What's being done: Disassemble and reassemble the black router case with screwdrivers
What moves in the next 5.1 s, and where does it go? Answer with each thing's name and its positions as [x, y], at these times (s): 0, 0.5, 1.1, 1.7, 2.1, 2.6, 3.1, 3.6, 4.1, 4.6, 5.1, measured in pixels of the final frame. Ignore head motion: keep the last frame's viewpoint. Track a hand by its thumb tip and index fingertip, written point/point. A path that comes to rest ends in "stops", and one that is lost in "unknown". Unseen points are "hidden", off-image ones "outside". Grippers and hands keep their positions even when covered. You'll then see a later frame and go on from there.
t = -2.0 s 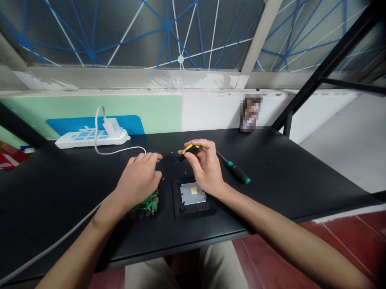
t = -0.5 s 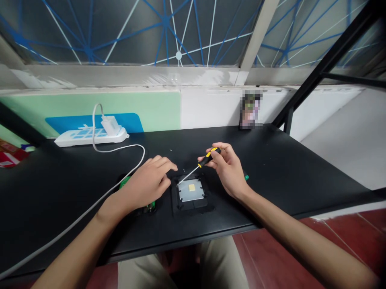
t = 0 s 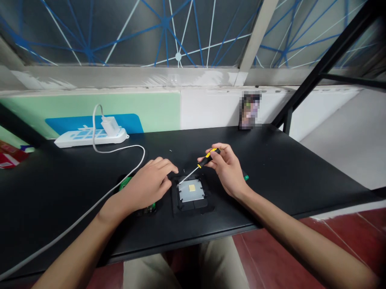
yellow and black screwdriver: [202, 163] [202, 164] [202, 166] [202, 166] [202, 167] [202, 167] [201, 167] [201, 166] [202, 166] [207, 170] [206, 169]
left hand: [166, 176]/[177, 176] [166, 176]/[174, 177] [165, 177]/[171, 181] [169, 179]/[175, 187] [170, 180]/[178, 190] [170, 181]/[179, 192] [170, 182]/[180, 190] [169, 185]/[180, 197] stops
right hand: [211, 150]/[214, 148] [212, 150]/[215, 147] [209, 151]/[212, 148] [210, 150]/[212, 149] [209, 151]/[212, 148] [208, 151]/[211, 148] [207, 151]/[210, 148] [207, 150]/[211, 149] [209, 150]/[212, 148] [217, 159]/[225, 151] [215, 161]/[223, 153]

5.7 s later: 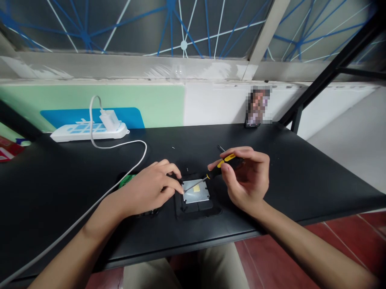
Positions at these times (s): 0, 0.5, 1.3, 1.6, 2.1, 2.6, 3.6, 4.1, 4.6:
yellow and black screwdriver: [213, 173] [218, 177] [219, 176] [218, 176] [216, 176] [189, 161] [193, 169] stops
left hand: [172, 184]/[184, 196] [171, 184]/[183, 196] [171, 184]/[183, 197] [170, 184]/[183, 197] [171, 185]/[184, 196] [173, 185]/[184, 186] [189, 230]/[195, 178] stops
right hand: [222, 167]/[236, 157] [222, 179]/[241, 168] [222, 178]/[241, 167] [222, 178]/[241, 166] [216, 179]/[239, 165] [181, 169]/[180, 147] [178, 174]/[179, 156] [179, 175]/[179, 155] [178, 177]/[180, 158]

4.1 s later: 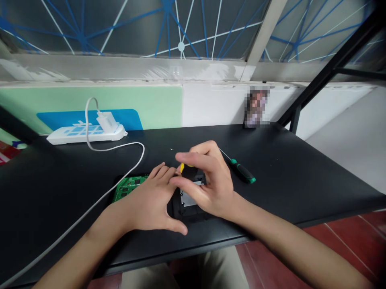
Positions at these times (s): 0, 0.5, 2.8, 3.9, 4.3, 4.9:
left hand: [188, 232]/[193, 182] [188, 231]/[193, 182] [188, 232]/[192, 191] [189, 232]/[193, 183] [189, 232]/[194, 179] [188, 232]/[192, 186]
right hand: [176, 179]/[174, 158] [174, 180]/[176, 161] [176, 178]/[177, 163] [187, 171]/[179, 150] [185, 172]/[180, 155] [179, 174]/[177, 156]

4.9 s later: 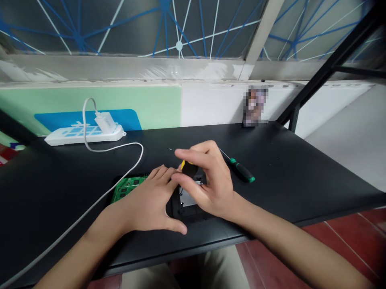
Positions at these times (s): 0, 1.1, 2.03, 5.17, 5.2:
right hand: [177, 174]/[175, 156] [187, 171]/[180, 142] [185, 178]/[173, 158] [181, 172]/[183, 137] [183, 169]/[188, 132]

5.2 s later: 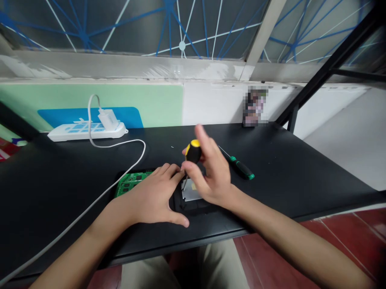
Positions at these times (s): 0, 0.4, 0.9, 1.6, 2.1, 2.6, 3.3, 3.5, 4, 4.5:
yellow and black screwdriver: [192, 157] [224, 139] [212, 155] [219, 152] [222, 154] stops
black router cover with metal plate: [194, 193] [194, 193] [194, 193] [200, 193] [227, 194] [232, 194] stops
green circuit board: [132, 187] [132, 187] [132, 187] [132, 187] [132, 187] [132, 187] [137, 192] [149, 199] [182, 195] [184, 188]
black router case shell: [132, 190] [132, 190] [132, 190] [132, 190] [132, 190] [132, 190] [138, 194] [150, 201] [183, 197] [185, 191]
left hand: [191, 224]/[192, 179] [192, 224]/[190, 173] [192, 224]/[191, 173] [189, 221]/[188, 174] [217, 218]/[207, 171] [191, 207]/[184, 164] [131, 215]/[136, 167] [147, 222]/[149, 172] [185, 222]/[178, 170] [186, 219]/[183, 165]
right hand: [186, 164]/[193, 127] [215, 134]/[216, 121] [206, 151]/[206, 145] [211, 148]/[210, 140] [210, 137]/[210, 132] [210, 138]/[209, 133] [207, 141]/[206, 137] [205, 143]/[204, 138] [204, 146]/[200, 140] [196, 155]/[194, 151]

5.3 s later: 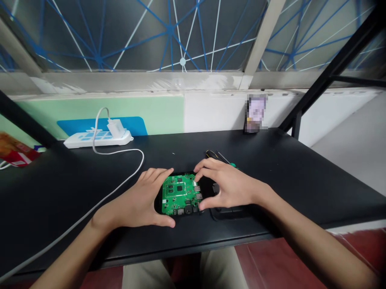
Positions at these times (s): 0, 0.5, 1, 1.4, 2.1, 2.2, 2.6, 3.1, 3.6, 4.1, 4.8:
green circuit board: [180, 193] [181, 194] [181, 191] [180, 191] [178, 189] [178, 188] [179, 181] [180, 178] [181, 175] stops
left hand: [175, 224]/[177, 171] [175, 221]/[176, 173] [173, 221]/[177, 171] [172, 219]/[174, 173] [175, 223]/[172, 170] [175, 221]/[171, 165] [173, 206]/[173, 158] [171, 195]/[171, 153] [173, 192]/[169, 151] stops
right hand: [200, 210]/[196, 182] [206, 215]/[199, 191] [207, 215]/[199, 188] [204, 209]/[186, 178] [199, 198]/[186, 164] [199, 196]/[187, 162] [200, 192]/[189, 157] [201, 186]/[190, 155] [191, 206]/[189, 150] [191, 198]/[189, 149] [191, 198]/[190, 150]

